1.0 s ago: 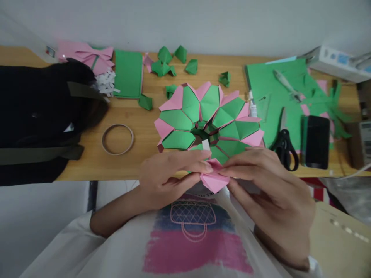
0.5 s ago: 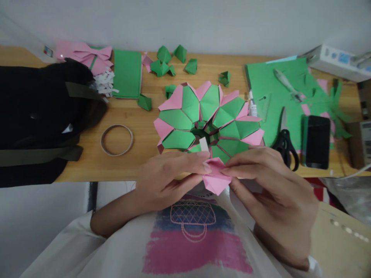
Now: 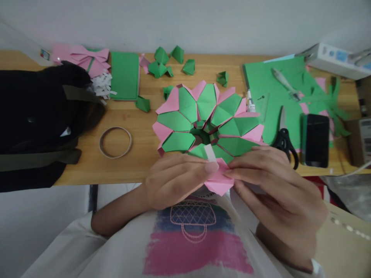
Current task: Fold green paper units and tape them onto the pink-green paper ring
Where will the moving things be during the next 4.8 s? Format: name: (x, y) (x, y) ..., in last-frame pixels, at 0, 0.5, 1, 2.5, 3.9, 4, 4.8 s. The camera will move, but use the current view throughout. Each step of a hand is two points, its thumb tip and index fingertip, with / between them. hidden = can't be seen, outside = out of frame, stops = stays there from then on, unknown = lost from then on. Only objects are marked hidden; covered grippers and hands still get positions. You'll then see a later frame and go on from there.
pink-green paper ring: (207, 133) (208, 133) (210, 127) (208, 124) (210, 118) stops
small white tape strip: (210, 153) (218, 155) (208, 160) (215, 123) (236, 117) (232, 123) (240, 130)
left hand: (207, 178)/(217, 173) (208, 172)/(229, 169) (200, 177)/(226, 168) (210, 156)/(223, 131) (223, 145)/(244, 125) (223, 150)/(243, 129) (230, 150)/(251, 137)
right hand: (234, 176)/(227, 178) (232, 177)/(225, 179) (238, 167)/(230, 171) (250, 151)/(246, 143) (248, 161)/(247, 159) (247, 160)/(246, 159) (243, 169)/(247, 157)

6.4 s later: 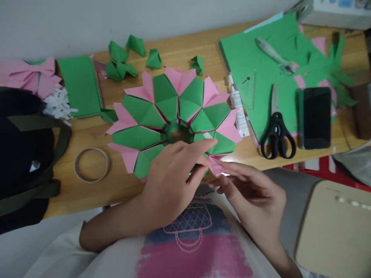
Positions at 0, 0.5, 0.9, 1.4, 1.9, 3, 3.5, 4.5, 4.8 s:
pink-green paper ring: (174, 127) (175, 126) (174, 126) (173, 127) (174, 131) (175, 154) (175, 154) (184, 133) (188, 130)
small white tape strip: (208, 136) (210, 139) (210, 139) (212, 142) (216, 164) (245, 240) (253, 223) (267, 162) (270, 147)
left hand: (204, 157)/(213, 162) (211, 163)/(220, 147) (211, 163)/(218, 147) (211, 163)/(220, 150) (211, 189)/(221, 173) (219, 266)/outside (211, 236)/(250, 232) (224, 167)/(210, 155) (221, 161)/(218, 160)
right hand: (220, 177)/(221, 164) (217, 172)/(221, 164) (217, 166)/(226, 156) (219, 165)/(231, 154) (225, 160)/(234, 154) (242, 228)/(250, 232) (251, 226)/(251, 222) unknown

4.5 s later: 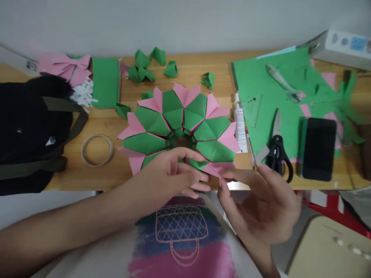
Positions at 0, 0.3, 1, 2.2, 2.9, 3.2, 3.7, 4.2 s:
pink-green paper ring: (180, 136) (183, 134) (185, 138) (183, 147) (184, 149) (183, 145) (187, 148) (187, 145)
small white tape strip: (250, 177) (256, 164) (228, 173) (209, 184) (210, 184) (207, 179) stops
left hand: (211, 175)/(203, 162) (210, 169)/(208, 168) (208, 171)/(207, 167) (213, 179)/(208, 173) (217, 178)/(213, 178) (210, 176)/(206, 167) (213, 180)/(207, 163) (210, 174)/(209, 161)

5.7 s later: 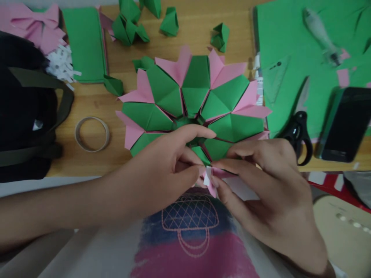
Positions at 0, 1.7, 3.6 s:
pink-green paper ring: (194, 120) (190, 126) (189, 126)
small white tape strip: (208, 178) (209, 178) (209, 186)
left hand: (208, 170)/(217, 139) (209, 182)/(220, 161) unknown
right hand: (219, 176)/(217, 171) (211, 186)/(240, 213) (208, 183)/(244, 200)

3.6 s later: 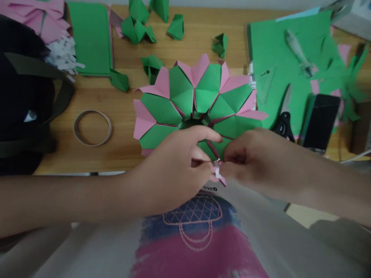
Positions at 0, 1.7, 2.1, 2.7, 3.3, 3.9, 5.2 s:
pink-green paper ring: (198, 119) (198, 120) (195, 125) (194, 141) (194, 141) (195, 131) (195, 119)
small white tape strip: (217, 171) (220, 172) (230, 157) hidden hidden hidden hidden
right hand: (216, 169)/(250, 179) (225, 174)/(250, 186) (235, 164)/(255, 177) (195, 147)/(202, 159) (272, 192)/(254, 189) (206, 185)/(218, 186) (216, 173)/(218, 172)

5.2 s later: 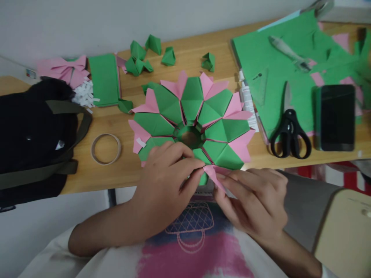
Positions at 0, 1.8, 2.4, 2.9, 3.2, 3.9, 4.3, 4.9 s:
right hand: (217, 182)/(216, 180) (215, 183)/(218, 180) (215, 182)/(219, 181) (217, 180)/(219, 180) (222, 175)/(223, 175) (223, 165)/(217, 169) (225, 167)/(223, 167) (226, 168)/(222, 167)

